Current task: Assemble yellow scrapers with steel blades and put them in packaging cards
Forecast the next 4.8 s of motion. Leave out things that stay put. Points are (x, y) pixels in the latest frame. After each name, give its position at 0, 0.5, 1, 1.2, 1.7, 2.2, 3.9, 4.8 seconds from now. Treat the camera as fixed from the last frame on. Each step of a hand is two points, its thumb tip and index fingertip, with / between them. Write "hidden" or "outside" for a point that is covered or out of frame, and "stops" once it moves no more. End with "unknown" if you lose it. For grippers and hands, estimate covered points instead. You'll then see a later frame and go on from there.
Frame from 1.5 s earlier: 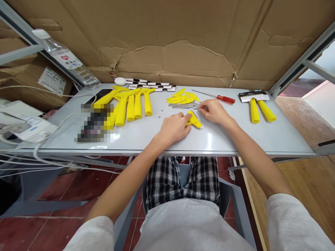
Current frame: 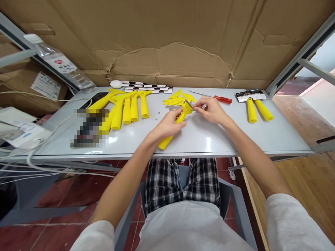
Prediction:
yellow scraper with steel blade: (176, 125) (175, 126) (175, 126) (175, 126) (174, 127) (170, 124) (167, 122) (167, 122)
red-handled screwdriver: (214, 98) (214, 98) (214, 98) (214, 98) (214, 98) (214, 98) (215, 85) (214, 89)
left hand: (183, 123)/(186, 119) (187, 126)/(185, 119) (188, 126)/(185, 119) (187, 127)/(185, 119) (185, 127)/(183, 121) (181, 124)/(177, 117) (177, 120)/(172, 114) (177, 120)/(171, 116)
right hand: (195, 109)/(193, 109) (193, 110)/(191, 111) (192, 112)/(192, 113) (192, 112)/(192, 114) (190, 112)/(190, 112) (190, 105)/(195, 106) (226, 80)/(231, 80) (225, 83)/(231, 82)

